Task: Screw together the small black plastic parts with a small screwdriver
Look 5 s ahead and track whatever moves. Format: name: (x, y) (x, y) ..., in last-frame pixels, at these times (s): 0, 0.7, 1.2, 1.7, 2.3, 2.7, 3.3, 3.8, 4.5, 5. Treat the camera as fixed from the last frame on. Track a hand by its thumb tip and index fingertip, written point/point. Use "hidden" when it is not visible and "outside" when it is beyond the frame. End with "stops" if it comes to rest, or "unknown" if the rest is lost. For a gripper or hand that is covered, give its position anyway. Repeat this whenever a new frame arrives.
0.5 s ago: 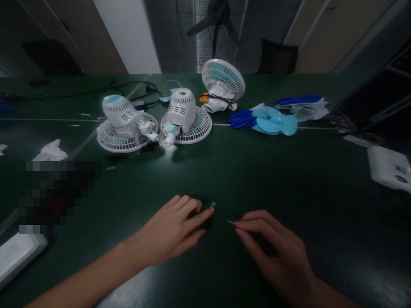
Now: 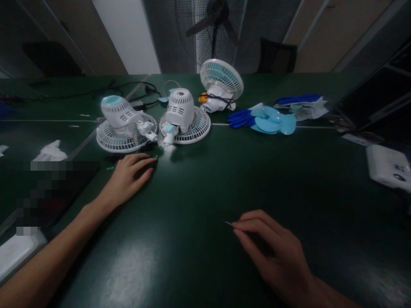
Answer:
small metal screwdriver: (229, 223) (229, 224) (228, 225) (229, 225) (228, 225) (228, 225) (219, 244) (220, 245) (222, 241) (222, 242)
small black plastic housing: (149, 166) (149, 169) (148, 167) (148, 167) (148, 167) (148, 167) (206, 240) (206, 241) (202, 231) (152, 163)
tiny green circuit board: (156, 157) (156, 159) (150, 162) (146, 163) (142, 165) (144, 166) (208, 239) (208, 240) hidden hidden
left hand: (152, 172)/(157, 161) (156, 174)/(158, 164) (147, 168)/(149, 160) (140, 167)/(142, 162) (137, 170)/(144, 159) (139, 171)/(144, 161) (206, 245)/(214, 239) (206, 246)/(213, 242) (193, 231)/(205, 228) (150, 170)/(151, 159)
right hand: (242, 233)/(235, 231) (241, 232)/(234, 231) (241, 232)/(234, 232) (241, 232)/(233, 233) (241, 233)/(233, 232) (240, 233)/(233, 233) (236, 249)/(228, 252) (235, 249)/(228, 253) (238, 247)/(229, 249) (238, 247)/(230, 250)

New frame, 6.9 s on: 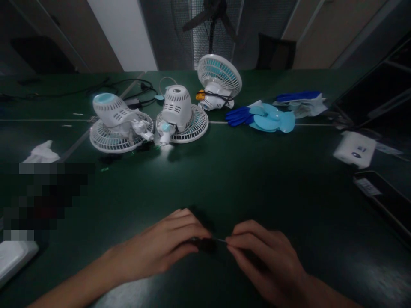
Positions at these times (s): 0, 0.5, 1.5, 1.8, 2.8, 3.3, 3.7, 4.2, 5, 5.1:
small metal screwdriver: (222, 240) (222, 240) (220, 240) (220, 243) (215, 245) (217, 248) (213, 248) (213, 241) (218, 247) (217, 248)
small black plastic housing: (205, 245) (151, 166) (174, 190) (207, 238) (206, 245) (204, 245) (206, 245) (207, 246) (194, 226) (178, 197)
tiny green circuit board: hidden hidden (172, 189) (203, 238) (205, 244) (203, 244) (204, 243) (202, 240) hidden hidden
left hand: (198, 251)/(216, 240) (148, 172)/(152, 163) (174, 195)/(179, 175) (202, 243)/(218, 222) (206, 252)/(222, 229) (205, 251)/(221, 228) (206, 252)/(221, 228) (208, 256)/(222, 231) (192, 230)/(206, 207) (177, 202)/(186, 183)
right hand: (236, 247)/(228, 248) (236, 247)/(229, 248) (235, 246)/(227, 248) (234, 249)/(226, 251) (229, 251)/(221, 255) (233, 255)/(223, 258) (229, 256)/(219, 256) (229, 251)/(219, 251) (235, 256)/(225, 257) (235, 256)/(225, 257)

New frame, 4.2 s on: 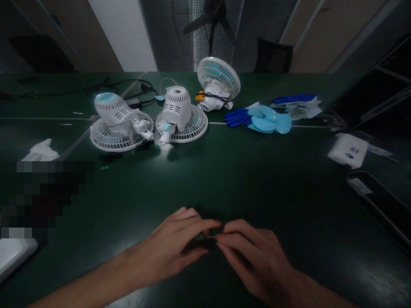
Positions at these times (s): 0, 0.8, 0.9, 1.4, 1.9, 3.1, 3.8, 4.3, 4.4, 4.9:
small metal screwdriver: (212, 237) (216, 243) (216, 244) (217, 244) (217, 243) (216, 244) (215, 243) stops
small black plastic housing: (205, 242) (193, 223) (178, 195) (139, 162) (141, 162) (141, 162) (149, 167) (199, 228) (201, 231) (204, 238)
tiny green circuit board: (201, 236) hidden hidden hidden hidden (136, 158) (147, 165) (200, 227) (201, 230) (204, 237)
left hand: (206, 252)/(221, 227) (191, 226)/(205, 205) (177, 200)/(186, 182) (143, 166)/(140, 152) (132, 167)/(135, 162) (133, 163)/(132, 159) (148, 172)/(148, 167) (197, 234)/(203, 227) (198, 235)/(205, 229) (201, 243)/(213, 235)
right hand: (227, 246)/(218, 246) (232, 252)/(223, 252) (232, 251)/(223, 252) (232, 251)/(223, 253) (233, 251)/(224, 253) (231, 251)/(222, 252) (231, 250)/(221, 251) (231, 246)/(222, 247) stops

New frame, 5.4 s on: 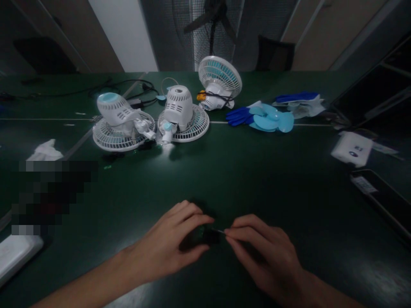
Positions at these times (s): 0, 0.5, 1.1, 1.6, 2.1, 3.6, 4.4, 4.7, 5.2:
small metal screwdriver: (221, 231) (221, 231) (222, 233) (221, 233) (221, 233) (213, 237) (218, 235) stops
small black plastic housing: (211, 237) (210, 235) (151, 165) (148, 164) (148, 165) (203, 234) (202, 226) (157, 166) (152, 163)
left hand: (204, 246)/(214, 224) (199, 240)/(208, 233) (147, 173)/(150, 163) (139, 165)/(137, 161) (142, 165)/(141, 162) (204, 240)/(209, 234) (190, 227)/(204, 223) (155, 172)/(160, 166) (144, 169)/(140, 169)
right hand: (235, 238)/(227, 237) (235, 237)/(226, 237) (236, 239)/(228, 239) (237, 239)/(227, 239) (236, 240)/(227, 240) (227, 245)/(218, 245) (232, 242)/(223, 242) stops

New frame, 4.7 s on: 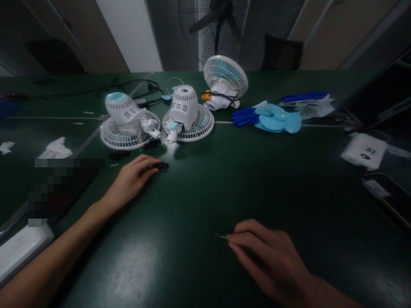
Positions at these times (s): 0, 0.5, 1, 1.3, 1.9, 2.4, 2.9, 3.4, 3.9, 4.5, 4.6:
small black plastic housing: (161, 165) (157, 162) (157, 162) (157, 162) (157, 162) (157, 162) (156, 163) (197, 211) (211, 234) (212, 244) (213, 245)
tiny green circuit board: hidden hidden hidden hidden (146, 164) (150, 160) (154, 162) (198, 210) (212, 233) hidden hidden
left hand: (159, 171)/(164, 165) (149, 168)/(145, 168) (140, 174)/(138, 170) (142, 173)/(141, 168) (145, 171)/(143, 162) (148, 168)/(145, 160) (156, 168)/(155, 159) (194, 215)/(201, 210) (207, 240)/(215, 233) (210, 252)/(220, 246) (206, 250)/(219, 248)

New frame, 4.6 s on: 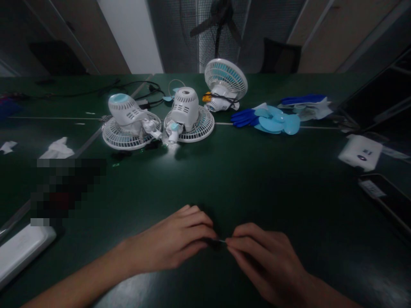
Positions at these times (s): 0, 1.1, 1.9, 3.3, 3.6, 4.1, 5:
small black plastic housing: (214, 243) (156, 164) (157, 163) (200, 220) (207, 230) (211, 237) (210, 237)
tiny green circuit board: hidden hidden (157, 162) (202, 219) (209, 230) (213, 236) (212, 237)
left hand: (207, 248)/(220, 246) (149, 168)/(146, 167) (158, 165)/(154, 163) (202, 225)/(206, 220) (208, 236)/(213, 231) (211, 244)/(218, 238) (211, 244)/(217, 238)

